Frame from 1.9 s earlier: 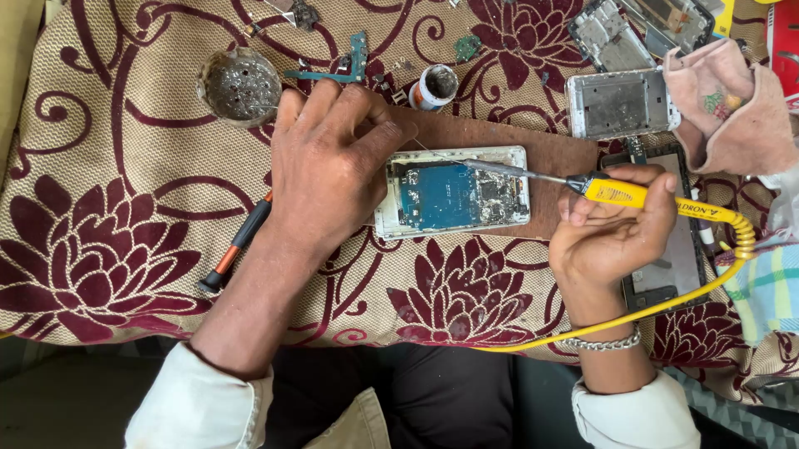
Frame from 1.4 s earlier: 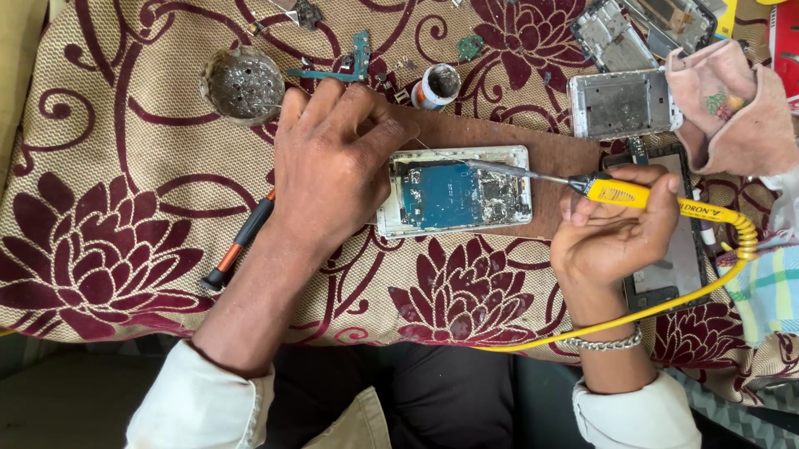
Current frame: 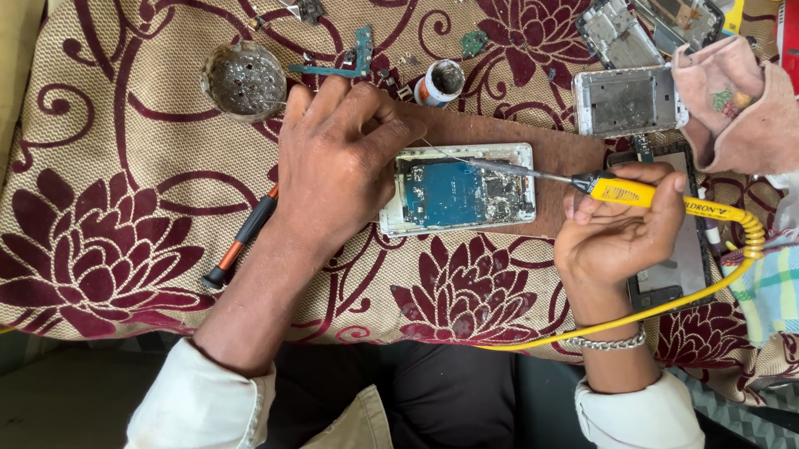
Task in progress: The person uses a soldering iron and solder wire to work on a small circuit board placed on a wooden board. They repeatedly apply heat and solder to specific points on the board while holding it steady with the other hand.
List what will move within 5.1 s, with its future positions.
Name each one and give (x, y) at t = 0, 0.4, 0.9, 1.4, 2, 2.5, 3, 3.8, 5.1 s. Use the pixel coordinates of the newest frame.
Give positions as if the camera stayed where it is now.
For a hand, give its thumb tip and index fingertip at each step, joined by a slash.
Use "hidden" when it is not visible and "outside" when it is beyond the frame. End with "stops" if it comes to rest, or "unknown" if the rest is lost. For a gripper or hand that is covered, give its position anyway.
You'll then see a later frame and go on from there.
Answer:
left hand: (400, 135)/(418, 125) (392, 136)/(416, 126) (387, 137)/(415, 123) (392, 134)/(416, 123) (392, 134)/(418, 123) (396, 133)/(420, 126) (396, 136)/(420, 126) (398, 138)/(422, 130) (410, 149)/(428, 133)

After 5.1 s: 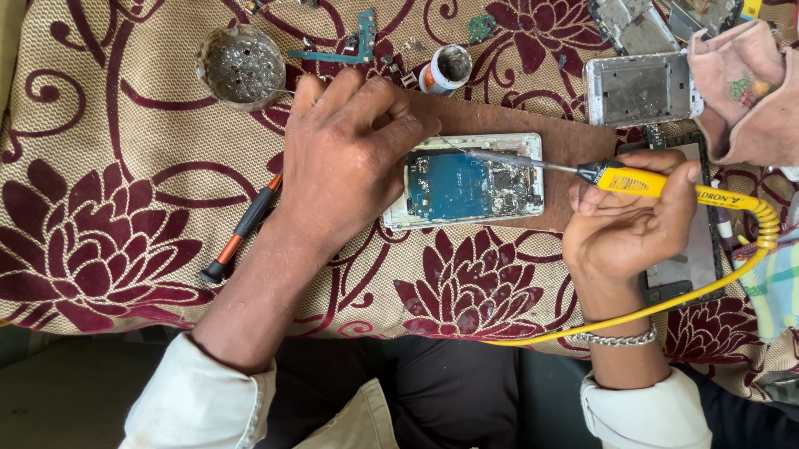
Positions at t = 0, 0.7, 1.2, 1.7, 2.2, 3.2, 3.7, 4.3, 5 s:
left hand: (413, 139)/(432, 122) (417, 143)/(434, 124) (417, 145)/(437, 123) (414, 143)/(436, 124) (428, 150)/(440, 124) (427, 152)/(445, 128) (424, 144)/(446, 128) (412, 137)/(431, 127) (408, 129)/(431, 118)

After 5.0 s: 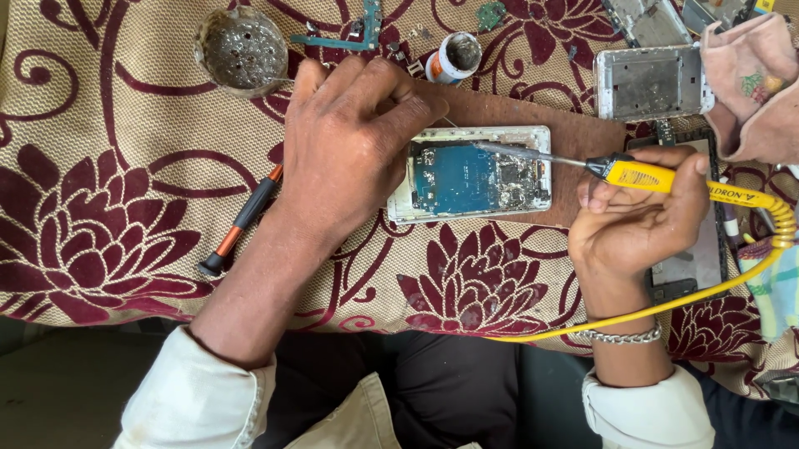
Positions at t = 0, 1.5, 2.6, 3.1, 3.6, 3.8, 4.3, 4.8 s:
yellow soldering iron: (622, 173) (621, 174) (626, 175) (668, 170) (648, 171) (640, 170) (628, 166) (625, 165)
thin solder wire: (444, 117) (443, 116) (441, 113) (441, 112) (443, 111) (440, 110) (435, 109) (431, 106)
left hand: (411, 121)/(435, 110) (405, 116)/(431, 108) (408, 111)/(434, 100) (406, 109)/(432, 99) (408, 111)/(435, 97) (403, 109)/(432, 98) (394, 109)/(423, 97) (387, 106)/(421, 94)
right hand: (710, 175)/(644, 178) (712, 175)/(644, 178) (718, 172)/(647, 178) (731, 161)/(673, 181) (723, 162)/(664, 176) (722, 161)/(662, 175) (707, 158)/(641, 181) (700, 148)/(638, 171)

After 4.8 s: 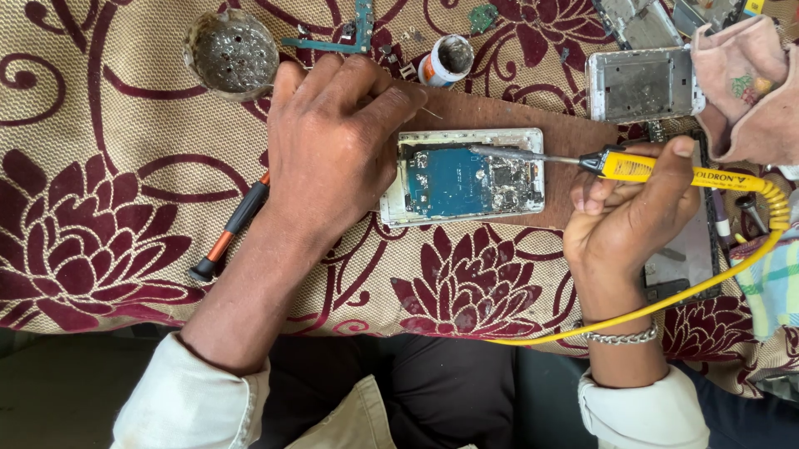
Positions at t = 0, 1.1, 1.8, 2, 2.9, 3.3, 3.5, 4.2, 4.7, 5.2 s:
yellow soldering iron: (618, 166) (632, 178) (629, 178) (631, 178) (635, 169) (628, 160) stops
left hand: (381, 108)/(415, 96) (389, 101)/(417, 90) (413, 133)/(418, 111) (413, 133)/(418, 111) (414, 126)/(410, 109) (420, 122)/(410, 109) (421, 119)/(410, 110) (405, 116)/(413, 104) (404, 110)/(409, 104) (405, 110)/(405, 105)
right hand: (692, 149)/(631, 172) (681, 154)/(656, 175) (675, 156)/(657, 172) (677, 155)/(658, 172) (691, 144)/(653, 173) (685, 142)/(637, 173) (683, 141)/(632, 169) (687, 137)/(636, 164) (683, 143)/(636, 171) (678, 146)/(631, 169)

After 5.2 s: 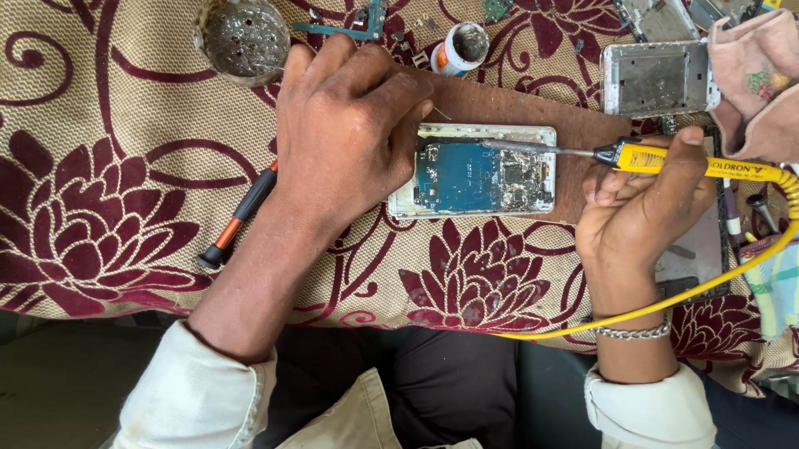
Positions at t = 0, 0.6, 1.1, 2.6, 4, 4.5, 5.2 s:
yellow soldering iron: (633, 157) (632, 157) (636, 157) (615, 152) stops

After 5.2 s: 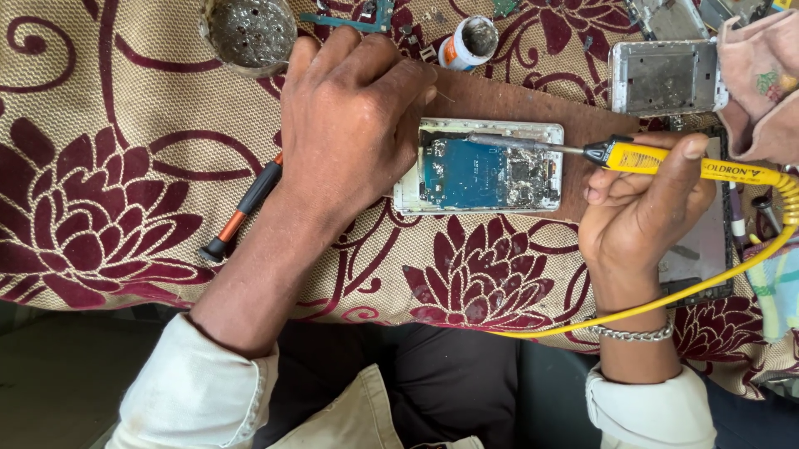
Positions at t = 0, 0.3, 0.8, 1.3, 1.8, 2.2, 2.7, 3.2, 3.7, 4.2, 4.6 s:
yellow soldering iron: (623, 157) (620, 157) (618, 158) (624, 157) (620, 163) (608, 172) (598, 171) stops
thin solder wire: (439, 92) (438, 92) (438, 92) (438, 93) (437, 94) (438, 94) (437, 92) (437, 92) (437, 85) (451, 74) (445, 85)
left hand: (411, 93)/(423, 83) (413, 91)/(423, 82) (410, 92)/(423, 82) (411, 93)/(421, 83) (410, 93)/(423, 84) (410, 95)/(426, 78) (411, 95)/(421, 82) (408, 92)/(421, 82) (408, 93)/(421, 79) (406, 71)/(440, 60) (411, 87)/(423, 86)
right hand: (697, 159)/(638, 168) (698, 159)/(639, 168) (692, 160)/(633, 169) (697, 158)/(642, 165) (689, 168)/(641, 171) (682, 174)/(634, 172) (669, 170)/(618, 175) (673, 172)/(619, 173) (680, 170)/(623, 169) stops

